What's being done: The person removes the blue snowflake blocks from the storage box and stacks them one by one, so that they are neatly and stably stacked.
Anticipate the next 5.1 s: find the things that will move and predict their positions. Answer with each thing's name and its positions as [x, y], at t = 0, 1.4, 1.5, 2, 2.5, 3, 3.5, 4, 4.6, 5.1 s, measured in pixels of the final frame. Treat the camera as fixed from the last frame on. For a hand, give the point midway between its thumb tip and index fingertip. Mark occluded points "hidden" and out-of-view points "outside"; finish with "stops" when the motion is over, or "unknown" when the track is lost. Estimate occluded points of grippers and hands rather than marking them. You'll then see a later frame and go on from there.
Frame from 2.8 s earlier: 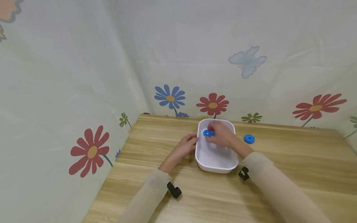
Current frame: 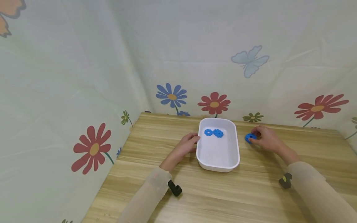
right hand: [244, 137] [243, 137] [242, 137] [244, 129] [227, 122] [212, 130] [211, 132] [211, 133] [211, 134] [210, 131]

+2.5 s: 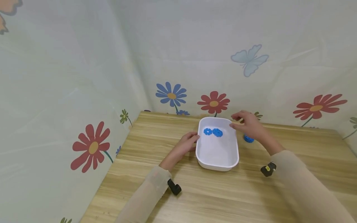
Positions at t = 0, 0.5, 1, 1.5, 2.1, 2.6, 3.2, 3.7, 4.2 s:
blue snowflake block: [216, 131] [216, 131] [216, 131] [217, 131] [218, 132] [217, 131] [237, 121] [251, 133] [251, 135]
right hand: [226, 121] [211, 129] [211, 131] [210, 132] [210, 134] [210, 130] [230, 121] [243, 131] [243, 132]

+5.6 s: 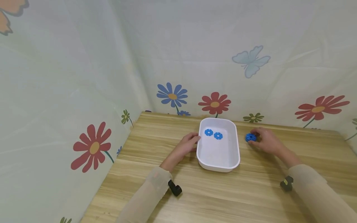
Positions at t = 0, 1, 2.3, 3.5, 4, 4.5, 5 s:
right hand: [244, 137] [244, 136] [242, 128] [204, 128] [203, 131] [204, 133] [204, 134]

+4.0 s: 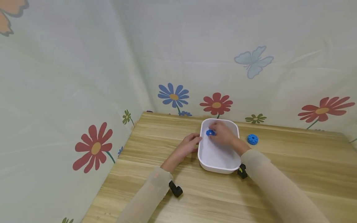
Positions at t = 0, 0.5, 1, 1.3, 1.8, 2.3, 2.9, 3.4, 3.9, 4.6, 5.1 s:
blue snowflake block: [210, 133] [210, 134] [211, 134] [210, 135] [210, 136] [210, 135] [222, 128] [245, 126] [252, 133] [254, 137] [253, 137]
right hand: [205, 132] [205, 134] [206, 135] [205, 135] [204, 135] [203, 135] [216, 129] [238, 126] [246, 131] [247, 135] [246, 136]

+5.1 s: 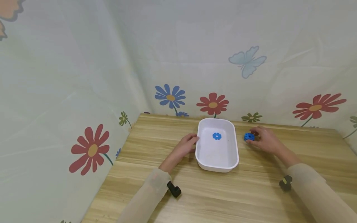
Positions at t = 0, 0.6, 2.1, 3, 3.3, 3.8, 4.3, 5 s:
right hand: [243, 135] [242, 136] [242, 136] [221, 128] [213, 130] [211, 133] [211, 135] [211, 137]

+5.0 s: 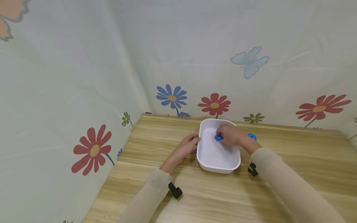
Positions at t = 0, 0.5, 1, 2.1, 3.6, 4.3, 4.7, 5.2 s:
blue snowflake block: [219, 138] [217, 139] [217, 141] [217, 142] [246, 127] [254, 134] [253, 136] [252, 137]
right hand: [213, 138] [213, 139] [213, 140] [213, 142] [240, 128] [248, 134] stops

